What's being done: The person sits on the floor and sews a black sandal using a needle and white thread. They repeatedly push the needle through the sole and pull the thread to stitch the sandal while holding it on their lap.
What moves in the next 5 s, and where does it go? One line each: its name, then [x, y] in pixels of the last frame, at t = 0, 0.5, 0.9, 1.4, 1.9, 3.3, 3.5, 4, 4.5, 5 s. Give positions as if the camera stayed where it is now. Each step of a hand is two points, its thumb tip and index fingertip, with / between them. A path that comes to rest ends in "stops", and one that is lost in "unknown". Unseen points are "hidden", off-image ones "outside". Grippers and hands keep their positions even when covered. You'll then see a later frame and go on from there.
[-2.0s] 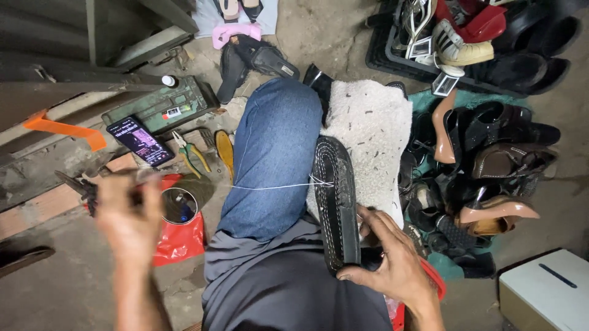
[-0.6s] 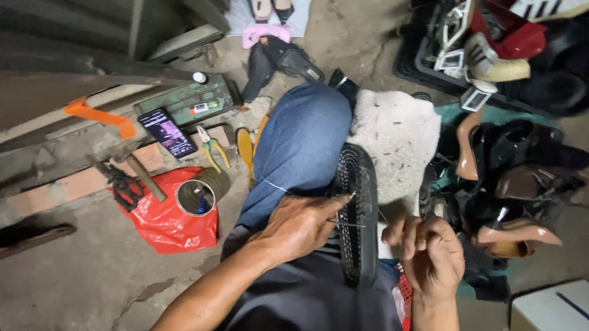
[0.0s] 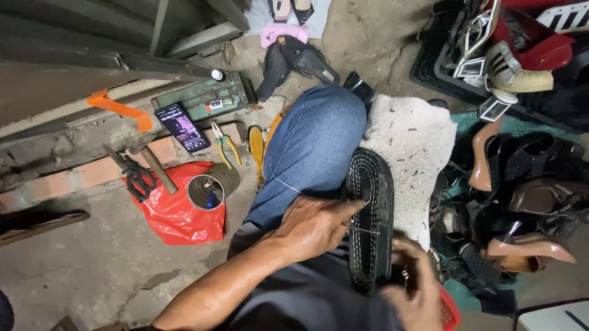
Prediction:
black sandal with white stitching: [370, 221] [404, 212] [406, 208] [409, 209] [410, 210] [392, 216] [383, 221] [368, 224] stops
sewing awl needle: [363, 230] [360, 195] [368, 196] [375, 197] [379, 196] hidden hidden hidden hidden [355, 210]
left hand: [339, 223]/[364, 201] [339, 215]/[357, 195] [337, 222]/[357, 189] [347, 224]/[379, 201] [351, 222]/[382, 197] [351, 202]/[383, 192] [343, 203]/[369, 191] [339, 209]/[343, 210] [344, 206]/[350, 207] [359, 230]/[345, 210]
right hand: [385, 281]/[396, 246] [461, 272]/[444, 235] [484, 250]/[456, 221] [451, 244]/[440, 233] [450, 246]/[445, 226] [379, 262]/[415, 215] [395, 291]/[412, 232] [390, 225]/[389, 217] [385, 223]/[385, 205] [390, 233]/[403, 202]

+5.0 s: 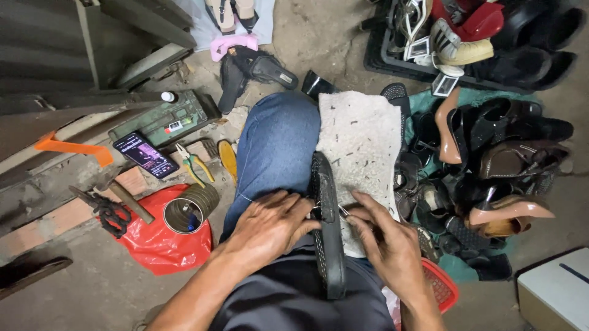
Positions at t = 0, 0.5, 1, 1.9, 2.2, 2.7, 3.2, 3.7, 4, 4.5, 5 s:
black sandal with white stitching: [327, 224] [323, 223] [321, 221] [333, 217] [332, 216] [334, 217] [331, 219] [333, 216] [331, 217] [366, 205] [371, 201]
sewing awl needle: [315, 209] [282, 213] [312, 217] [293, 248] [160, 220] [305, 229] [325, 239] [325, 241] [328, 241] [347, 226] [344, 203]
white thread: [248, 198] [301, 201] [306, 194] [280, 207] [251, 205] [279, 203] [409, 236] [264, 199] stops
left hand: [321, 228]/[304, 211] [284, 220]/[260, 224] [298, 220]/[304, 201] [284, 250]/[270, 255] [145, 211]/[145, 228] [290, 221]/[289, 190] [302, 235]/[320, 206] [304, 234]/[320, 206] [305, 235]/[319, 208] [332, 226]/[344, 204] [310, 234]/[335, 204]
right hand: [351, 225]/[356, 192] [352, 241]/[343, 231] [321, 315]/[340, 248] [343, 296]/[353, 221] [341, 297]/[351, 221] [347, 291]/[354, 242] [446, 247]/[441, 248] [340, 300]/[359, 220] [332, 298]/[352, 235] [375, 243]/[395, 222] [398, 226]/[390, 231]

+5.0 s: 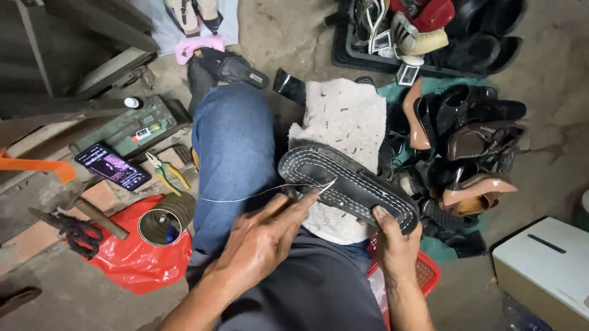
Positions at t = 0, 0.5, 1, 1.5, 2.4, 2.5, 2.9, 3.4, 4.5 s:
black sandal with white stitching: [349, 188] [349, 190] [347, 194] [329, 197] [321, 248] [323, 254] [326, 261] [325, 283] [273, 197]
left hand: [291, 226]/[313, 193] [300, 222]/[324, 188] [298, 220]/[321, 189] [286, 207]/[321, 182] [291, 244]/[291, 247] [298, 250]/[293, 257] [299, 262]/[297, 267] [297, 272]/[297, 271] [242, 199]/[247, 192]
right hand: [377, 209]/[370, 215] [376, 213]/[375, 210] [364, 226]/[367, 212] [333, 236]/[356, 203] [318, 281]/[337, 251] [320, 285]/[341, 257] [323, 293]/[349, 267] [316, 317]/[347, 289] [277, 237]/[292, 192]

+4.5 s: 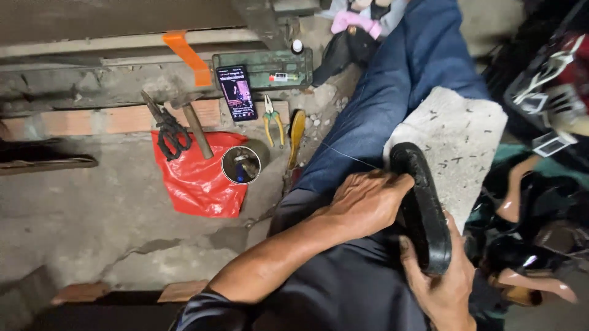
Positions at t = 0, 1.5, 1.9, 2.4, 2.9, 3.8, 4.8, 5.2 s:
black sandal with white stitching: [421, 208] [436, 201] [423, 207] [425, 209] [427, 209] [445, 208] [462, 201] [450, 203]
sewing awl needle: hidden hidden hidden hidden [408, 191] [429, 199] [449, 202] [458, 203]
white thread: [350, 156] [341, 165] [337, 170] [335, 169] [390, 189] [375, 177] [372, 171] [363, 166]
left hand: [393, 194]/[400, 190] [434, 184]/[420, 183] [396, 201]/[411, 195] [420, 205]/[405, 199] [419, 205]/[388, 187] [445, 228]/[406, 200] [439, 220]/[439, 215] [449, 204]/[442, 202]
right hand: [405, 245]/[447, 214] [497, 234]/[492, 228] [445, 213]/[445, 202] [441, 209]/[441, 194] [448, 218]/[454, 188] [463, 270]/[491, 226] [478, 233]/[469, 214] [462, 236]/[454, 228]

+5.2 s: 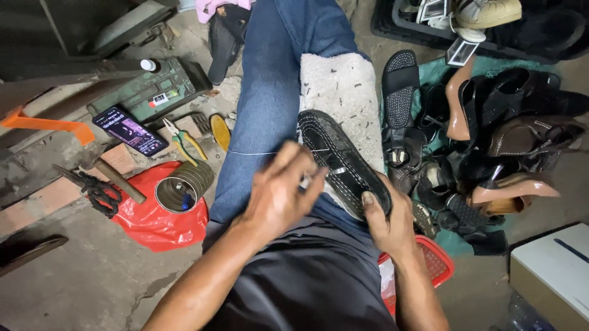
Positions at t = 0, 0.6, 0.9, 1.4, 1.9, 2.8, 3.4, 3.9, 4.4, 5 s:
sewing awl needle: [331, 172] [330, 172] [331, 168] [187, 175] [317, 181] [336, 206] [345, 199] [334, 206] [190, 193] hidden
white thread: [262, 154] [265, 153] [269, 151] [251, 162] [253, 162] [257, 168] [256, 164] [255, 166] [259, 173] [251, 156]
left hand: [324, 176]/[313, 179] [309, 169]/[320, 166] [308, 169]/[316, 161] [171, 188]/[176, 186] [302, 188]/[297, 160] [315, 200]/[317, 201] [320, 193]/[326, 164] [309, 203]/[323, 188] [187, 209]/[186, 200] [307, 190]/[326, 164]
right hand: [362, 196]/[357, 189] [367, 197]/[369, 206] [369, 196]/[370, 207] [368, 197]/[369, 207] [359, 199]/[363, 204] [419, 226]/[406, 184] [365, 224]/[371, 212] [358, 189]/[366, 193] [367, 182]/[371, 188] [358, 176]/[365, 182]

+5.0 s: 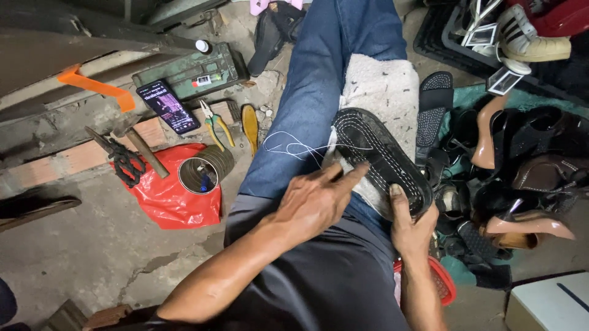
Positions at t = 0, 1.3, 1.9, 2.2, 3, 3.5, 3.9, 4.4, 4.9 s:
black sandal with white stitching: [381, 164] [388, 157] [383, 156] [383, 156] [374, 169] [374, 169] [359, 163] [350, 163] [345, 163]
white thread: [294, 149] [294, 149] [294, 149] [294, 149] [294, 149] [294, 149] [294, 149] [294, 149] [280, 139]
left hand: [345, 187]/[368, 165] [351, 173]/[372, 163] [349, 172]/[371, 161] [347, 171]/[369, 160] [344, 168]/[370, 154] [346, 165]/[365, 151] [341, 151]/[340, 158] [330, 158]/[328, 163] [327, 155]/[327, 159]
right hand: [394, 183]/[399, 190] [416, 180]/[400, 195] [404, 177]/[404, 189] [403, 180]/[404, 190] [379, 206]/[401, 177] [369, 219]/[396, 175] [412, 173]/[420, 161] [388, 172]/[393, 156] [367, 188]/[368, 186]

